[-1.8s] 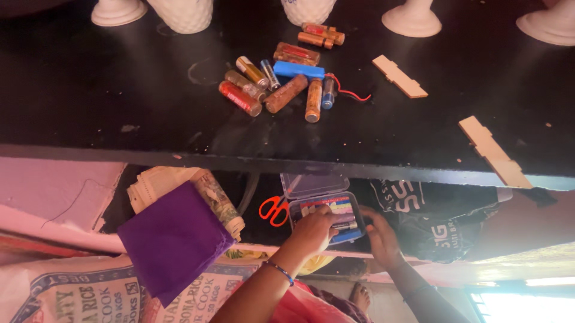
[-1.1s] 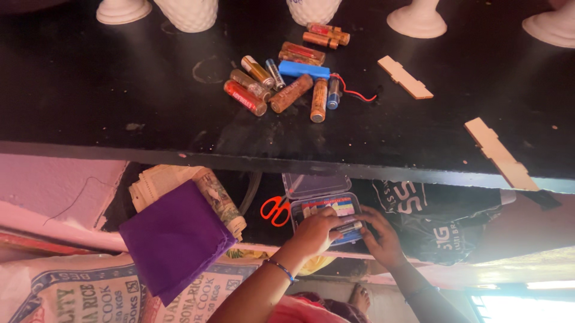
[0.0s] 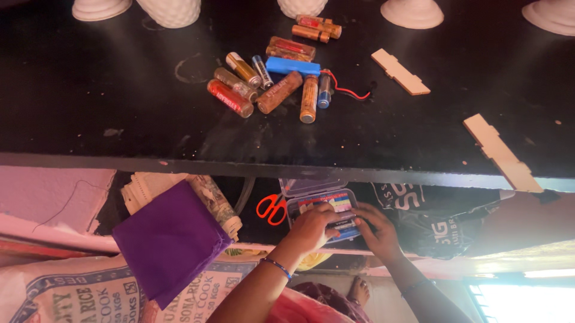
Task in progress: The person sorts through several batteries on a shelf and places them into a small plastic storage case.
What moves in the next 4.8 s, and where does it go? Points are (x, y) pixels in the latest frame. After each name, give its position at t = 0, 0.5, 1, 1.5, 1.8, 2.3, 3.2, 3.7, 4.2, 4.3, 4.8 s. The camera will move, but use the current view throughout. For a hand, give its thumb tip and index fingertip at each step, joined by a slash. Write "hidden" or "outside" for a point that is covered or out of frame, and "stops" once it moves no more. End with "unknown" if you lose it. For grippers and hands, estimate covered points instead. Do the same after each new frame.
clear plastic storage case: (321, 209) (336, 246) (314, 258) (307, 253) (308, 256) (306, 240) (331, 184) (328, 184) (346, 187) (351, 188) (370, 192)
left hand: (338, 236)/(341, 219) (325, 219)/(330, 208) (316, 228)/(324, 216) (309, 239)/(315, 235) (319, 238)/(320, 232) (355, 253)/(357, 215) (348, 240)/(357, 217) (348, 235)/(364, 217) (348, 234)/(359, 212) (348, 234)/(358, 211) (347, 240)/(355, 213)
right hand: (357, 221)/(354, 211) (357, 220)/(354, 209) (357, 222)/(354, 209) (356, 224)/(353, 210) (362, 221)/(359, 207) (369, 220)/(368, 201) (363, 219)/(360, 202) (366, 217)/(362, 201) (368, 218)/(363, 202) (368, 217)/(365, 201) (361, 220)/(357, 207)

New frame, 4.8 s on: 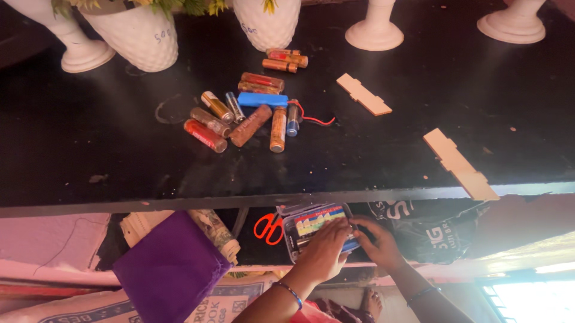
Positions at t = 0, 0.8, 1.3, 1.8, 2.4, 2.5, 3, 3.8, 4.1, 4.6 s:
long notched wooden divider: (460, 164) (460, 164) (460, 164) (460, 164) (460, 164) (460, 164) (460, 164) (460, 164) (446, 142) (508, 106)
clear plastic storage case: (317, 229) (316, 227) (314, 228) (314, 228) (308, 221) stops
left hand: (346, 255)/(350, 227) (324, 243)/(331, 232) (322, 241)/(326, 234) (331, 266)/(325, 233) (332, 270)/(340, 239) (292, 250)/(298, 226) (255, 88)/(269, 76) (268, 82)/(260, 73) (245, 58)/(223, 49) (250, 68)/(202, 39)
right hand: (357, 233)/(352, 221) (360, 232)/(352, 221) (362, 232)/(354, 219) (363, 233)/(360, 215) (362, 228)/(361, 211) (360, 225)/(358, 209) (358, 218)/(355, 202) (386, 247)/(401, 226) (409, 213)/(416, 187) (456, 132)/(452, 101)

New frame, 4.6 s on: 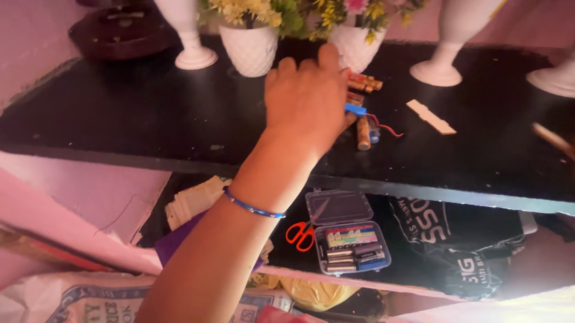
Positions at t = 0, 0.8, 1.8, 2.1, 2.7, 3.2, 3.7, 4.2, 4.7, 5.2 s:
short notched wooden divider: (431, 117) (429, 149) (364, 231) (349, 229) (331, 235) (336, 233) (379, 232) (385, 242) (380, 235) (378, 239)
long notched wooden divider: (554, 141) (440, 151) (367, 231) (351, 229) (332, 236) (337, 233) (380, 233) (385, 243) (381, 236) (378, 240)
left hand: (352, 90)/(328, 64) (348, 69)/(333, 16) (346, 74)/(331, 21) (344, 75)/(329, 29) (343, 77)/(325, 29) (342, 78)/(323, 37) (345, 85)/(323, 51) (346, 87)/(322, 47) (338, 82)/(320, 38) (343, 88)/(319, 41)
right hand: (510, 158)/(509, 136) (467, 180)/(449, 154) (382, 230)/(375, 223) (366, 229)/(359, 222) (338, 247)/(332, 233) (350, 241)/(347, 232) (389, 237)/(383, 232) (387, 246)/(388, 243) (387, 243)/(387, 235) (382, 243)/(383, 240)

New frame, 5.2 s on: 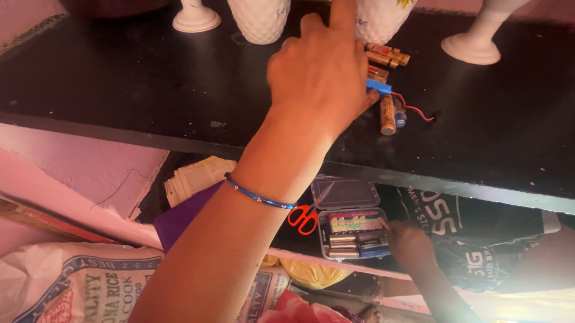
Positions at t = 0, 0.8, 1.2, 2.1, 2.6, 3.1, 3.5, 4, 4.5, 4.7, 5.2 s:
clear plastic storage case: (351, 219) (351, 219) (351, 219) (352, 215) (355, 214) (360, 228) stops
small copper and red battery: (388, 54) (388, 54) (388, 54) (388, 54) (388, 54) (388, 54) (380, 41) (383, 63) (377, 60) hidden hidden
left hand: (365, 58)/outside (362, 52)/outside (358, 48)/outside (358, 46)/outside (357, 39)/outside (329, 16)/(324, 14) (310, 3)/(303, 18) (314, 1)/(305, 23) (352, 20)/(356, 20) (350, 56)/(356, 50) (341, 68)/(347, 59)
right hand: (389, 228)/(390, 225) (385, 236)/(383, 227) (394, 250)/(398, 224) (393, 250)/(388, 218) (398, 250)/(395, 227) (439, 192)/(438, 180) (396, 43)/(385, 31) (388, 51)/(381, 36) (388, 72)/(383, 47) (402, 54)/(395, 30) (393, 61)/(390, 51)

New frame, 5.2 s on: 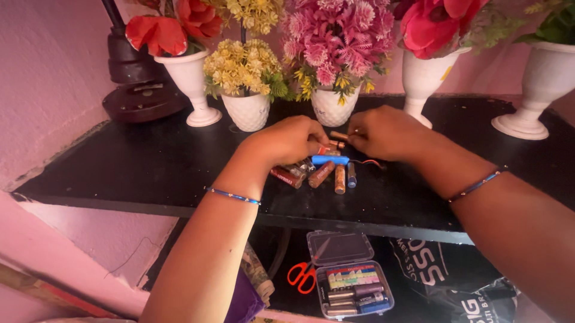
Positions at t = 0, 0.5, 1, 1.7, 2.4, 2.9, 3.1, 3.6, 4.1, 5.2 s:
gold and white battery: (294, 162) (294, 162) (294, 162) (294, 162) (296, 160) (311, 140) (329, 141) (353, 136) (375, 131) (369, 134)
rusty dark red battery: (324, 148) (320, 125) (304, 115) (341, 126) (379, 138) hidden hidden hidden hidden hidden
small copper and red battery: hidden hidden (384, 127) (361, 134) hidden hidden hidden hidden hidden hidden
left hand: (318, 149)/(323, 143) (319, 130)/(325, 123) (305, 109)/(315, 107) (327, 112)/(320, 115) (289, 159)/(294, 151) (298, 137)/(306, 129) (316, 134)/(327, 123) (328, 163)/(317, 154) (319, 186)/(313, 177) (290, 158)/(285, 157)
right hand: (354, 142)/(353, 136) (354, 138)/(356, 134) (365, 113)/(357, 118) (347, 110)/(343, 121) (359, 115)/(361, 122) (349, 118)/(347, 116) (341, 113)/(335, 123) (350, 106)/(345, 113) (356, 114)/(350, 108) (349, 150)/(343, 145)

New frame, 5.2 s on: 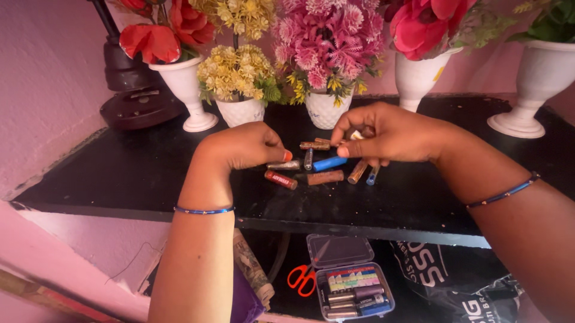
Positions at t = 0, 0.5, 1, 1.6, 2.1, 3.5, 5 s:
gold and white battery: (357, 136) (349, 118) hidden hidden (369, 151) (350, 124) hidden
red battery: (280, 179) (280, 179) (280, 179) (294, 168) (299, 152) (312, 144) hidden
worn grey-brown battery: (285, 165) (322, 123) (387, 89) (397, 118) hidden hidden hidden
worn orange battery: (358, 171) (358, 171) (358, 171) (358, 171) (356, 170) (327, 149) hidden
left hand: (284, 163)/(280, 161) (316, 135)/(318, 126) (299, 150)/(301, 140) (291, 173)/(294, 162) (301, 148)/(304, 153) (318, 146)/(323, 133) (310, 139)/(311, 132)
right hand: (341, 153)/(336, 148) (331, 131)/(330, 121) (381, 70)/(369, 78) (362, 93)/(365, 90) (361, 181)/(353, 174) (329, 139)/(328, 133) (355, 148)/(348, 138)

